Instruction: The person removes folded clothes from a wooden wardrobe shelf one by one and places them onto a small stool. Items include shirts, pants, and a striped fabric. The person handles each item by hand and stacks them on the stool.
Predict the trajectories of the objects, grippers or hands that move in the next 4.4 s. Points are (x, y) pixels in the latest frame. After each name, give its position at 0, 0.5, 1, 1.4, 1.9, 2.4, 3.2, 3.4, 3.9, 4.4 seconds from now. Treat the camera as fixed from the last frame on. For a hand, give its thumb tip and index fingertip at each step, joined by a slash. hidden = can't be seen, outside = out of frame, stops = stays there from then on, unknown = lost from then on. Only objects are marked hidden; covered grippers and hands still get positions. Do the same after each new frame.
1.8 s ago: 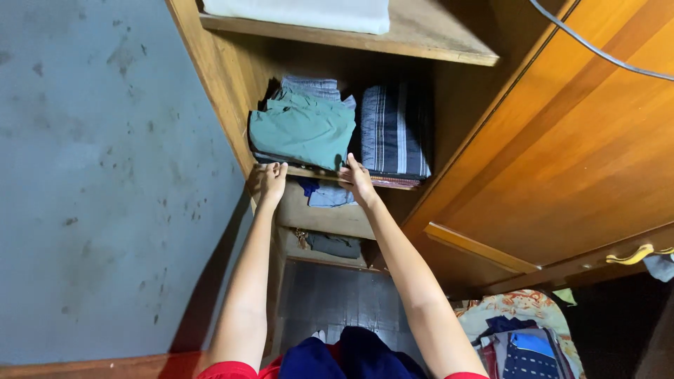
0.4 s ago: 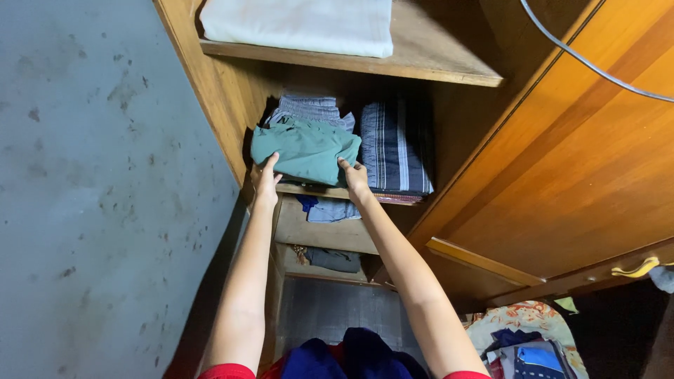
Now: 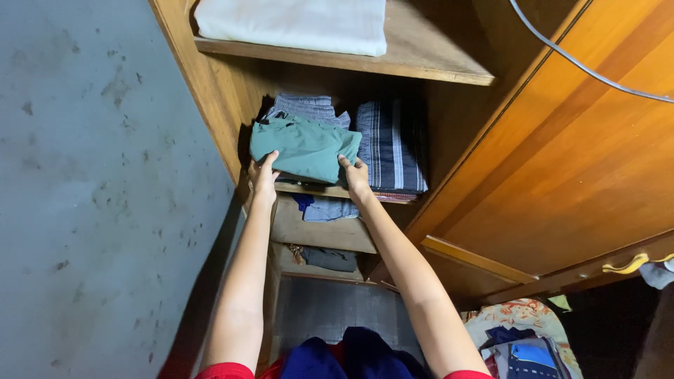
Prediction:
folded green garment: (305, 149) (321, 156) (351, 173) (377, 190) (397, 227) (434, 269) (524, 353) (547, 377) outside outside
left hand: (280, 146)/(258, 148) (284, 153)/(272, 153) (308, 169)/(294, 169) (349, 182)/(333, 184) (373, 214)/(357, 210) (411, 250)/(399, 251) (518, 318)/(499, 308) (545, 340)/(524, 328) (554, 357)/(542, 351) (539, 351)/(531, 347)
right hand: (340, 155)/(343, 158) (358, 162)/(360, 165) (387, 179)/(388, 180) (418, 198)/(415, 202) (444, 225)/(439, 241) (485, 280)/(473, 288) outside outside outside outside

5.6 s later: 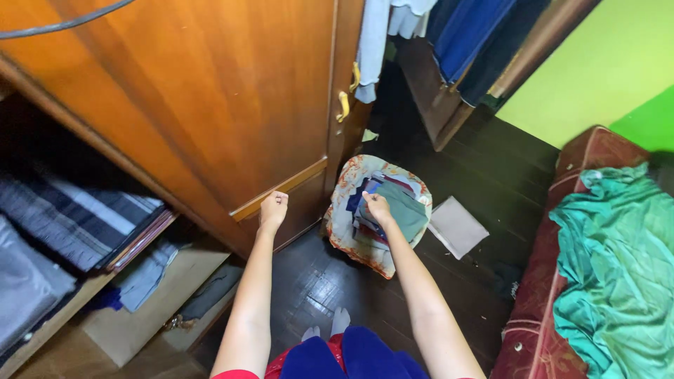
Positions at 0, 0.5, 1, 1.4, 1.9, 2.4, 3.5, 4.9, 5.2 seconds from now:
stack of folded gray and dark shorts: (26, 286) (26, 286) (26, 286) (26, 286) (26, 286) (26, 286) (5, 269) (40, 280) (58, 285)
left hand: (285, 197)/(286, 197) (245, 213)/(248, 212) (190, 242)/(194, 240) (146, 276)/(151, 272) (88, 322)/(94, 317) (13, 351)/(14, 344) outside (11, 344)/outside (12, 356)/outside
right hand: (364, 193)/(365, 199) (323, 192)/(326, 199) (265, 197)/(268, 202) (207, 221)/(210, 225) (146, 258)/(148, 260) (95, 269)/(102, 270) (51, 257)/(99, 234) (91, 272)/(126, 256) (102, 275)/(129, 262)

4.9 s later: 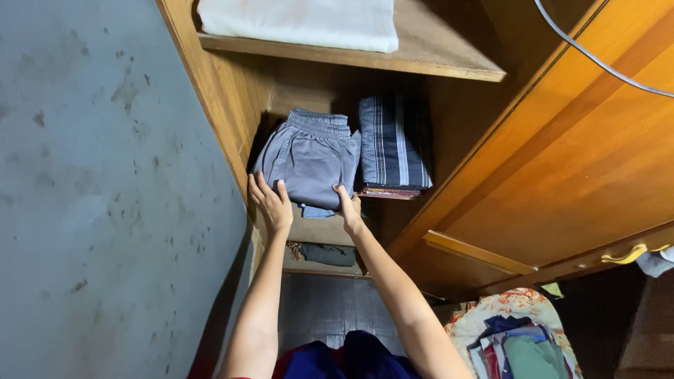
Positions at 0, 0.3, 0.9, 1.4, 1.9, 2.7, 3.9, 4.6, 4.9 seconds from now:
stack of folded gray and dark shorts: (309, 161) (312, 172) (320, 177) (319, 186) (321, 216) (400, 298) (552, 372) (575, 369) (545, 368)
left hand: (281, 182)/(261, 171) (274, 188)/(257, 186) (289, 185)/(267, 192) (293, 202)/(270, 203) (295, 236)/(273, 235) (370, 302)/(340, 297) (537, 356)/(499, 334) (556, 348)/(524, 324) (519, 349)/(494, 330)
right hand: (334, 184)/(345, 191) (340, 192)/(347, 197) (359, 181)/(364, 195) (353, 192)/(361, 198) (358, 225)/(362, 225) (436, 320)/(437, 322) outside outside outside

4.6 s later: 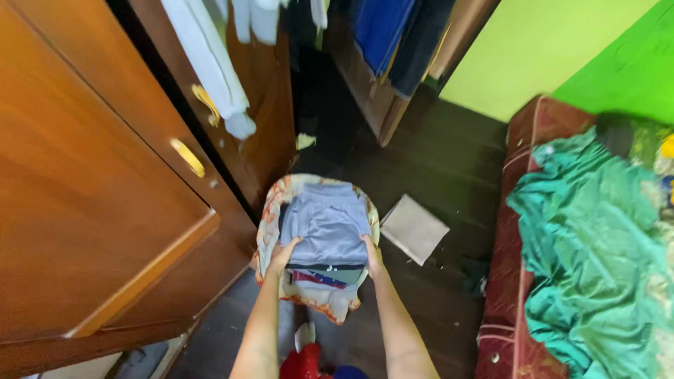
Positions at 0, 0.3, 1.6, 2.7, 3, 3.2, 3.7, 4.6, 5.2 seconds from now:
stack of folded gray and dark shorts: (326, 225) (326, 237) (324, 243) (321, 258) stops
left hand: (302, 231)/(282, 233) (303, 250)/(286, 253) (302, 261)/(277, 255) (271, 286)/(248, 267) (245, 315)/(222, 299) (213, 338)/(196, 326) outside outside outside
right hand: (358, 230)/(363, 237) (356, 241)/(362, 246) (355, 249)/(369, 254) (320, 259)/(336, 243) (282, 267)/(297, 247) (247, 274)/(261, 255) (112, 350)/(132, 331) (2, 377)/outside outside

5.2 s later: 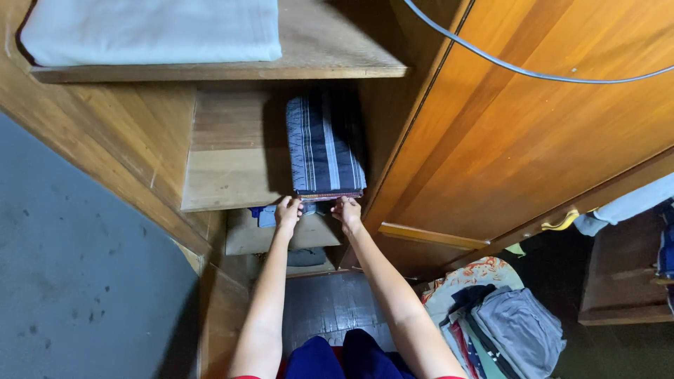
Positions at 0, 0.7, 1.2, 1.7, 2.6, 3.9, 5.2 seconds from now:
stack of folded striped fabric: (325, 145) (331, 155) (333, 161) (333, 167) (336, 196) (465, 321) outside
left hand: (299, 199)/(300, 199) (301, 208)/(302, 208) (281, 187)/(287, 197) (319, 186)/(295, 196) (317, 215)/(307, 212) (443, 324)/(409, 301) outside
right hand: (341, 198)/(339, 199) (346, 208)/(343, 209) (376, 171)/(371, 185) (344, 172)/(363, 178) (359, 204)/(367, 199) (469, 328)/(462, 323) outside

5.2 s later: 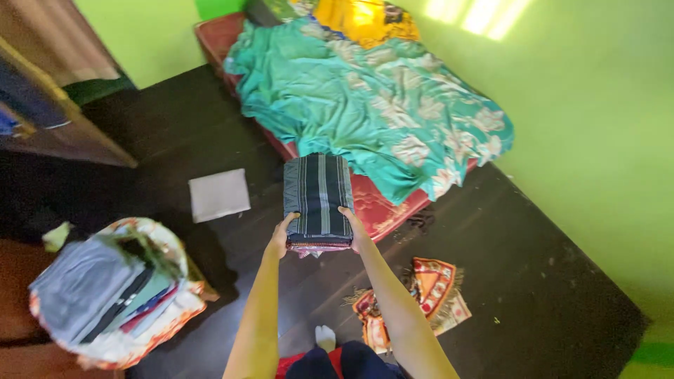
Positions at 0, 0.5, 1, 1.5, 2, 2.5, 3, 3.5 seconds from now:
stack of folded striped fabric: (318, 201) (343, 180) (360, 174) (355, 183) (349, 202) (353, 210) stops
left hand: (309, 212)/(300, 218) (328, 186)/(327, 189) (341, 175)/(341, 179) (337, 191)/(334, 188) (329, 207)/(327, 205) (335, 217)/(318, 204) (333, 208)/(318, 202) (320, 214)/(309, 211)
right hand: (337, 207)/(339, 210) (361, 188)/(358, 196) (375, 182)/(377, 193) (366, 192)/(367, 199) (360, 216)/(355, 219) (370, 216)/(371, 225) (376, 209)/(378, 221) (371, 214)/(373, 222)

